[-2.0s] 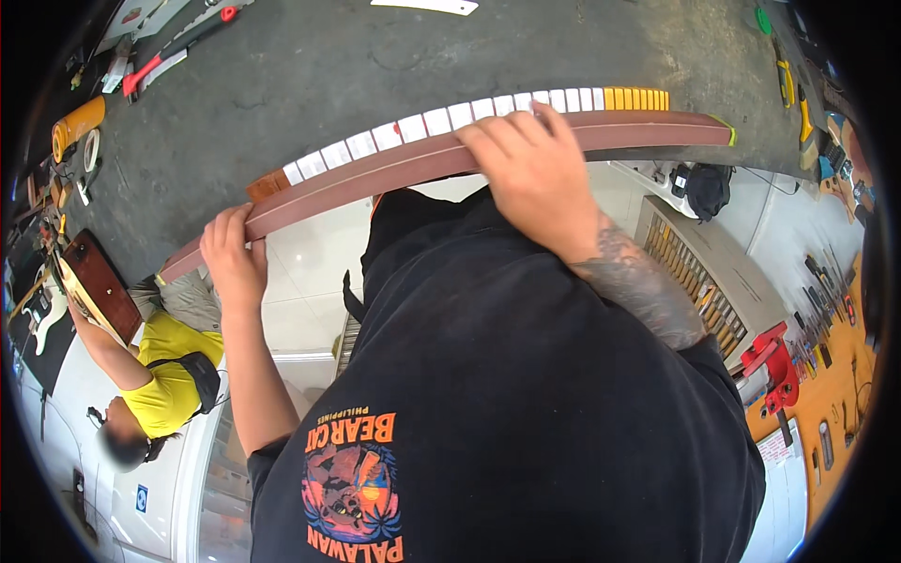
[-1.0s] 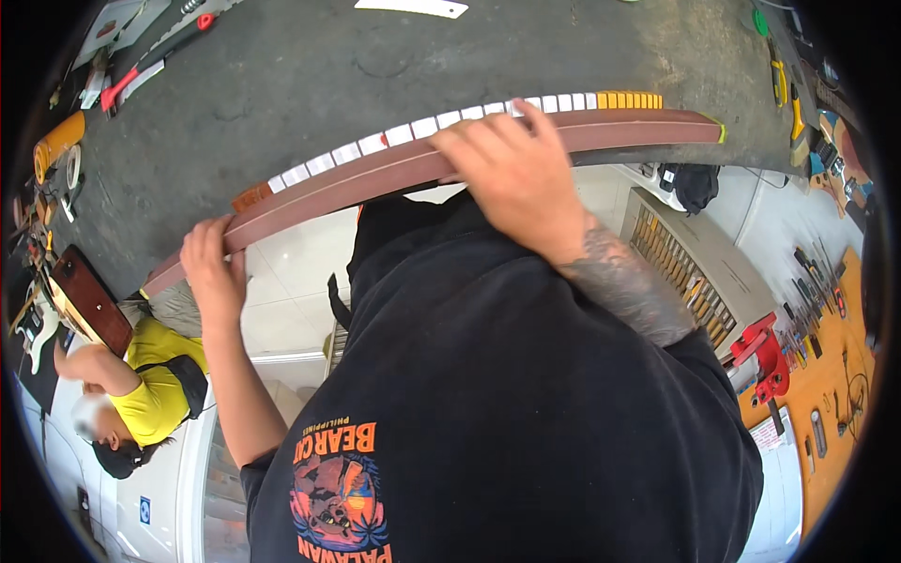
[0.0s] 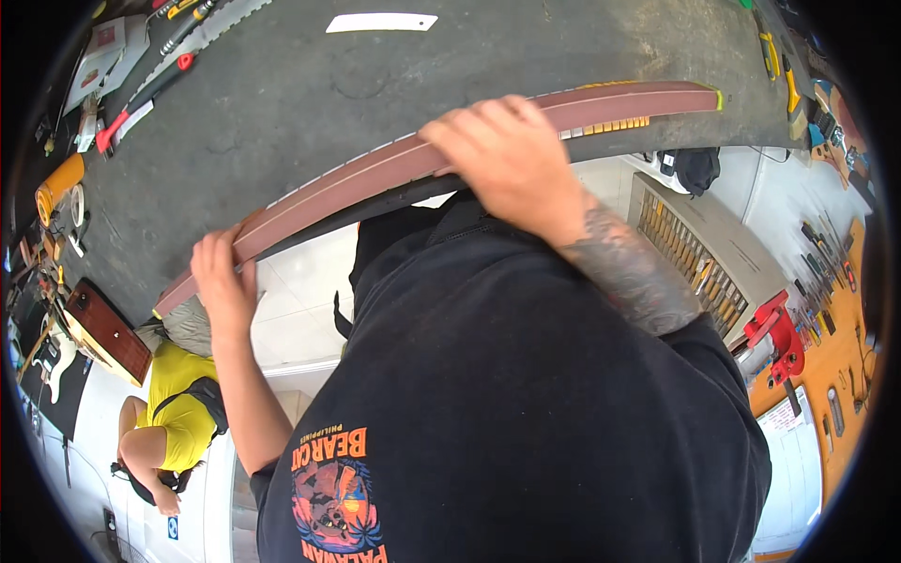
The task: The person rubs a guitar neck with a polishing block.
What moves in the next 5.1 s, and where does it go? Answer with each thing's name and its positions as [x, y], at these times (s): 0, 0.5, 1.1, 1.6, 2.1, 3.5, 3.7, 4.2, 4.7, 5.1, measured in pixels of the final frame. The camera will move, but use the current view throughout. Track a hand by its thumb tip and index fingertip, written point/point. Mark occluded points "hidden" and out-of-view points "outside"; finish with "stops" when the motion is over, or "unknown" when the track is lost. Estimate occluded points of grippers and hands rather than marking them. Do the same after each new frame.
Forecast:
long reddish-brown sanding beam: [420, 158] [400, 163] [408, 175] [415, 182] [441, 175] [434, 159] [466, 140] [468, 135] [466, 158] [421, 182]
left hand: [247, 260]/[239, 227] [243, 256]/[233, 227] [271, 249]/[264, 229] [288, 249]/[281, 229] [298, 249]/[293, 223] [269, 250]/[259, 220] [341, 211]/[331, 179] [347, 199]/[337, 170] [345, 218]/[339, 196] [278, 254]/[268, 231]
right hand: [463, 158]/[438, 132] [443, 164]/[426, 139] [503, 158]/[476, 133] [529, 160]/[499, 138] [542, 157]/[515, 135] [483, 157]/[459, 133] [591, 122]/[565, 95] [595, 116]/[573, 88] [591, 141]/[571, 114] [496, 177]/[468, 156]

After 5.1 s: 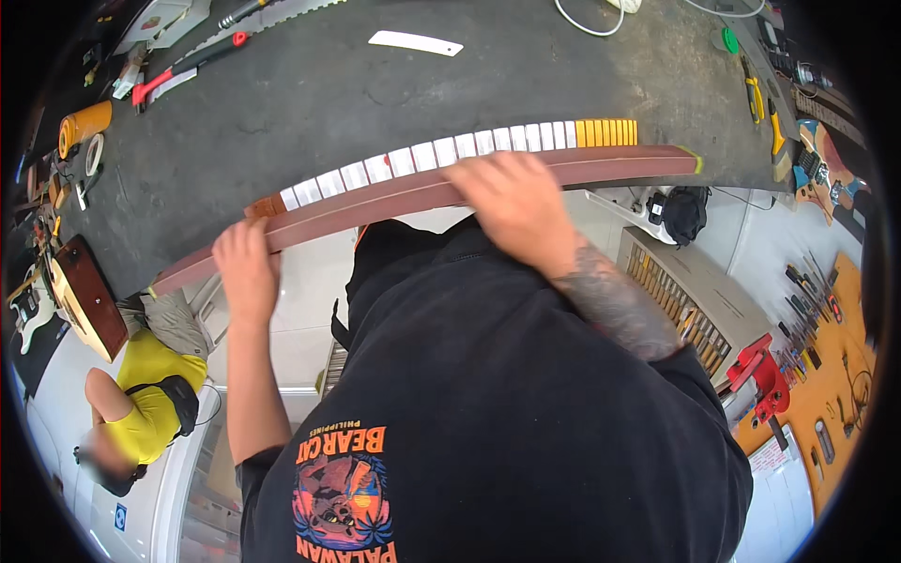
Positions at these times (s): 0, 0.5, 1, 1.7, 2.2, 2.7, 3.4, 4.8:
long reddish-brown sanding beam: [425, 191] [424, 188] [419, 196] [509, 168] [508, 160] [504, 160] [448, 178] [512, 173]
left hand: [279, 242]/[275, 217] [283, 247]/[280, 216] [281, 248]/[277, 220] [395, 205]/[398, 172] [382, 194]/[386, 162] [382, 187]/[381, 173] [321, 209]/[317, 193] [402, 208]/[401, 189]
right hand: [493, 194]/[471, 171] [499, 186]/[474, 164] [491, 195]/[468, 172] [615, 160]/[595, 130] [612, 152]/[591, 118] [607, 147]/[587, 118] [548, 167]/[526, 142] [616, 171]/[594, 144]

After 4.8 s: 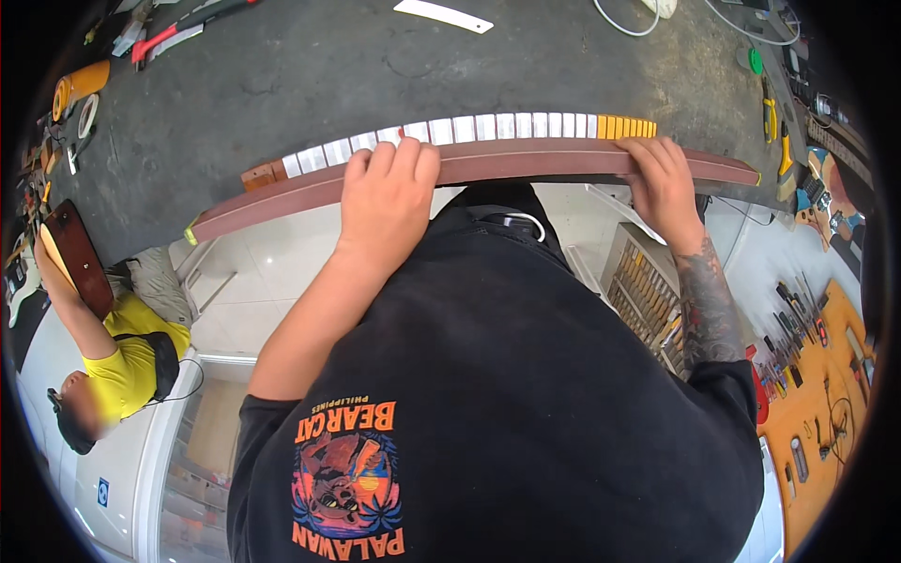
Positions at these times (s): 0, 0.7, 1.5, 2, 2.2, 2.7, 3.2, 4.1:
long reddish-brown sanding beam: [524, 159] [438, 157] [460, 71] [429, 40] [400, 39] [507, 45] [381, 62] [381, 62]
left hand: [413, 182]/[414, 163] [284, 195]/[283, 165] [320, 113]/[314, 82] [297, 79]/[261, 43] [213, 152]/[186, 143] [216, 145]/[180, 147] [211, 141]/[177, 141] [204, 151]/[178, 147]
right hand: [632, 172]/[616, 143] [512, 161]/[493, 137] [559, 87]/[551, 55] [560, 55]/[554, 28] [560, 51]/[552, 21] [576, 61]/[570, 31] [553, 77]/[556, 31] [467, 219]/[484, 165]

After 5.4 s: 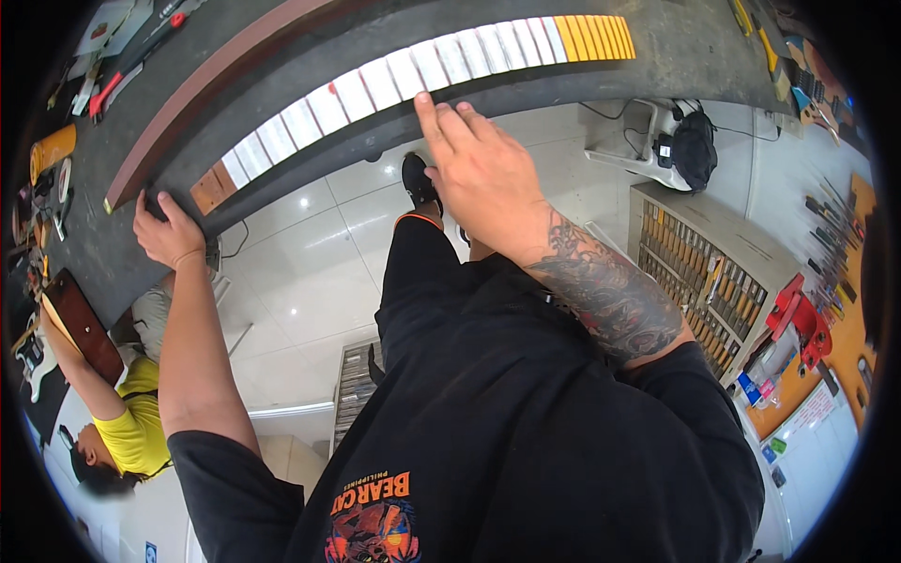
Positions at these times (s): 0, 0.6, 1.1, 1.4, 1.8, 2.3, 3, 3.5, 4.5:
long reddish-brown sanding beam: [293, 14] [293, 14] [293, 14] [293, 14] [324, 7] [339, 46] [364, 90] [377, 85] [440, 87]
left hand: [162, 192]/[141, 191] [166, 191]/[144, 192] [177, 183]/[151, 186] [182, 147]/[132, 144] [211, 111]/[191, 93] [224, 159]/[201, 142] [244, 183]/[225, 164] [266, 181]/[244, 151] [321, 183]/[311, 139]
right hand: [444, 160]/[425, 100] [440, 168]/[422, 96] [462, 172]/[445, 104] outside outside [589, 13]/outside [582, 56]/[578, 24] [540, 63]/[533, 25] [627, 76]/[601, 40]

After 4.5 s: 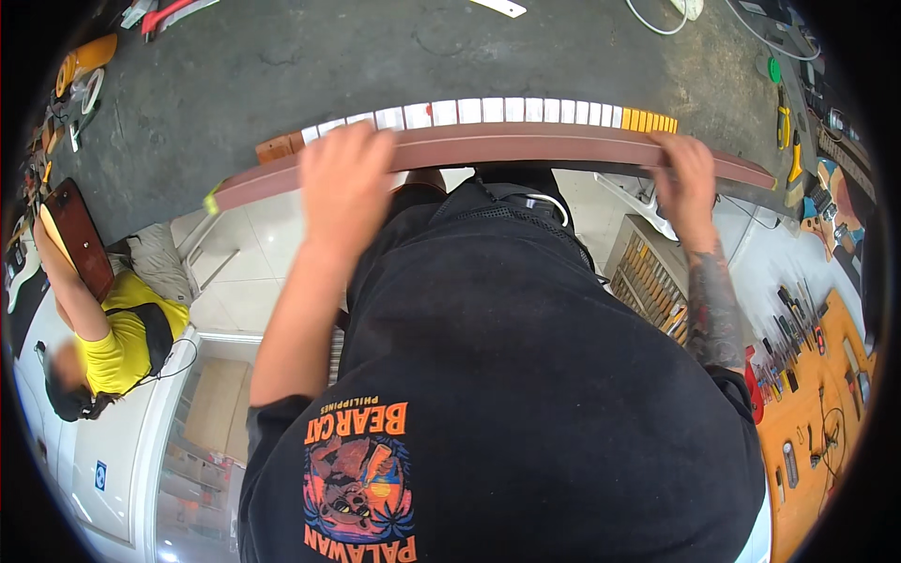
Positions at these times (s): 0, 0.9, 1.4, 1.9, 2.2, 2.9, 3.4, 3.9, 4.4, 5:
long reddish-brown sanding beam: [518, 142] [498, 150] [491, 149] [512, 149] [565, 143] [494, 136] [525, 125] [551, 111] [572, 106] [504, 107]
left hand: [381, 173]/[388, 137] [292, 205]/[298, 166] [255, 211]/[257, 171] [264, 205]/[265, 166] [409, 177]/[429, 133] [309, 186]/[315, 151] [333, 171]/[344, 132] [364, 158]/[376, 115] [398, 146]/[417, 101] [306, 159]/[315, 117]
right hand: [659, 167]/[653, 136] [590, 171]/[579, 136] [541, 165]/[529, 133] [546, 163]/[538, 139] [676, 170]/[671, 141] [610, 156]/[601, 131] [637, 154]/[630, 124] [661, 147]/[653, 116] [673, 144]/[672, 112] [616, 137]/[606, 104]

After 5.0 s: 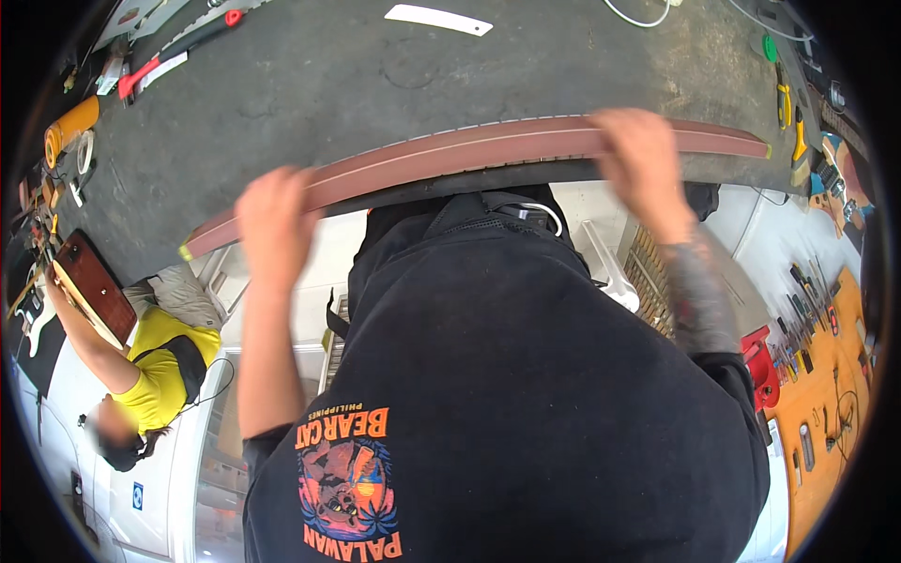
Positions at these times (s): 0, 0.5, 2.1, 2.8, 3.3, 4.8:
long reddish-brown sanding beam: [483, 148] [514, 149] [527, 166] [456, 181] [460, 182] [494, 177]
left hand: [307, 207]/[307, 170] [358, 196]/[362, 158] [371, 210]/[381, 175] [258, 253]/[251, 218] [268, 249]/[261, 214] [353, 220]/[361, 186]
right hand: [606, 148]/[591, 119] [651, 154]/[643, 128] [656, 171]/[645, 143] [503, 185]/[479, 162] [520, 186]/[499, 160] [635, 176]/[621, 150]

